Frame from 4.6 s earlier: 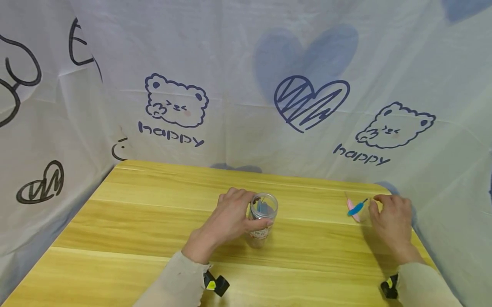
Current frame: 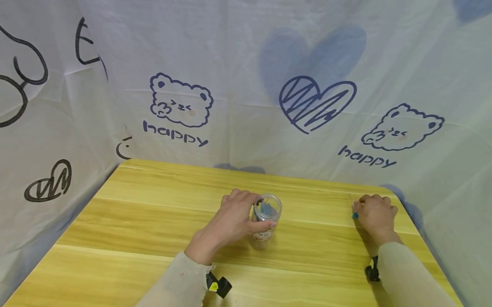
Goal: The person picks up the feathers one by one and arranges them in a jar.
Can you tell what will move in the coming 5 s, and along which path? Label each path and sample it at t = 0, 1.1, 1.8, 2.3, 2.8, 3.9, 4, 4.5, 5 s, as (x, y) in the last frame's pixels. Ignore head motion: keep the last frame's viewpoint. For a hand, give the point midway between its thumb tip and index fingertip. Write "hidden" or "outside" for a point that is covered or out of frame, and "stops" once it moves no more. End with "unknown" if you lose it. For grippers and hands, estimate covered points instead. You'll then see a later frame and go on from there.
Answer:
blue feather: (356, 215) (360, 212) (360, 212) (359, 213) (358, 214) (349, 200) (347, 198) (330, 195) (308, 190)
right hand: (351, 199) (357, 208) (359, 206) (356, 207) (356, 207) (352, 200) (348, 199) (332, 193) (312, 187)

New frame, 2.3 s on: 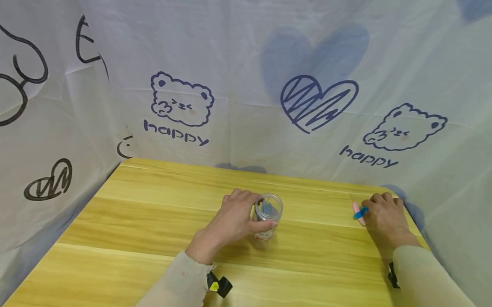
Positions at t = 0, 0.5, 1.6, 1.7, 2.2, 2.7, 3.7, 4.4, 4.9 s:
blue feather: (361, 213) (360, 214) (350, 200) (348, 198) (332, 195) (310, 189) (281, 178) (262, 190) (261, 194)
right hand: (358, 208) (357, 208) (354, 201) (350, 199) (333, 193) (313, 187) (276, 181) (261, 192) (260, 199)

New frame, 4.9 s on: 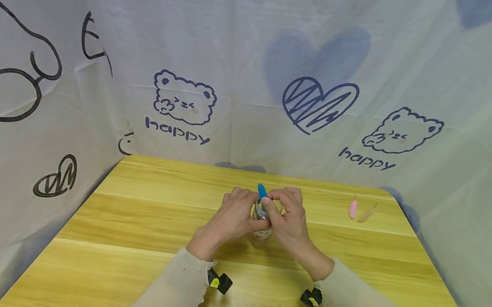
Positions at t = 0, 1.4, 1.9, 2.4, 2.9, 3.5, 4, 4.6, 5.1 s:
blue feather: (262, 193) (260, 205) stops
tan feather: (367, 214) (367, 214) (367, 214) (367, 214) (367, 214) (367, 214) (367, 214) (371, 219) (365, 229)
right hand: (261, 198) (270, 195) (288, 192) (324, 193) (356, 199) (367, 205) (366, 207) (363, 214) (358, 224)

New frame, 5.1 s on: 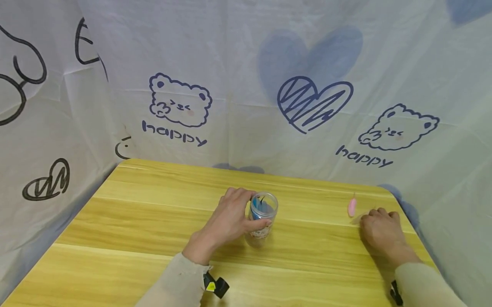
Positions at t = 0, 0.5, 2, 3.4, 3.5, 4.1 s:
tan feather: (357, 225) (342, 223) (342, 215) hidden hidden hidden
right hand: (357, 222) (343, 220) (344, 212) (340, 219) (340, 218) (326, 202)

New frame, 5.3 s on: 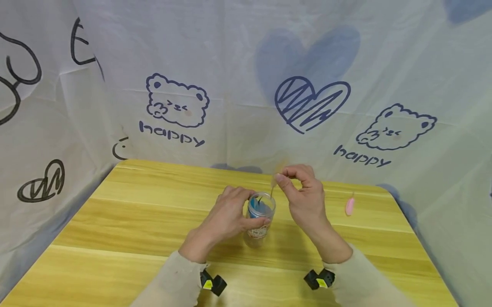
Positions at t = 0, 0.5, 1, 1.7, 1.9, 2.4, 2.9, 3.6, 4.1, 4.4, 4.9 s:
tan feather: (277, 175) (264, 194) (263, 203) (264, 208) stops
pink feather: (350, 206) (350, 206) (350, 206) (350, 206) (350, 206) (350, 206) (350, 206) (349, 207) (348, 206) (342, 203) (342, 198)
right hand: (275, 177) (264, 200) (265, 201) (294, 195) (301, 197) (325, 199) (349, 197) (351, 200) (346, 200) (339, 198) (345, 197)

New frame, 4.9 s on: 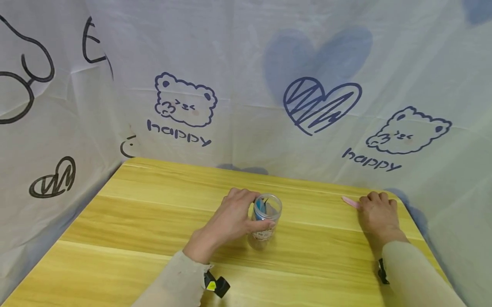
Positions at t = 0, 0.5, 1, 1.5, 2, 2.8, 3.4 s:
pink feather: (351, 202) (349, 205) (344, 204) (333, 198) (318, 189) (294, 174) (275, 204)
right hand: (352, 201) (349, 202) (341, 203) (333, 197) (320, 189) (286, 179) (274, 201)

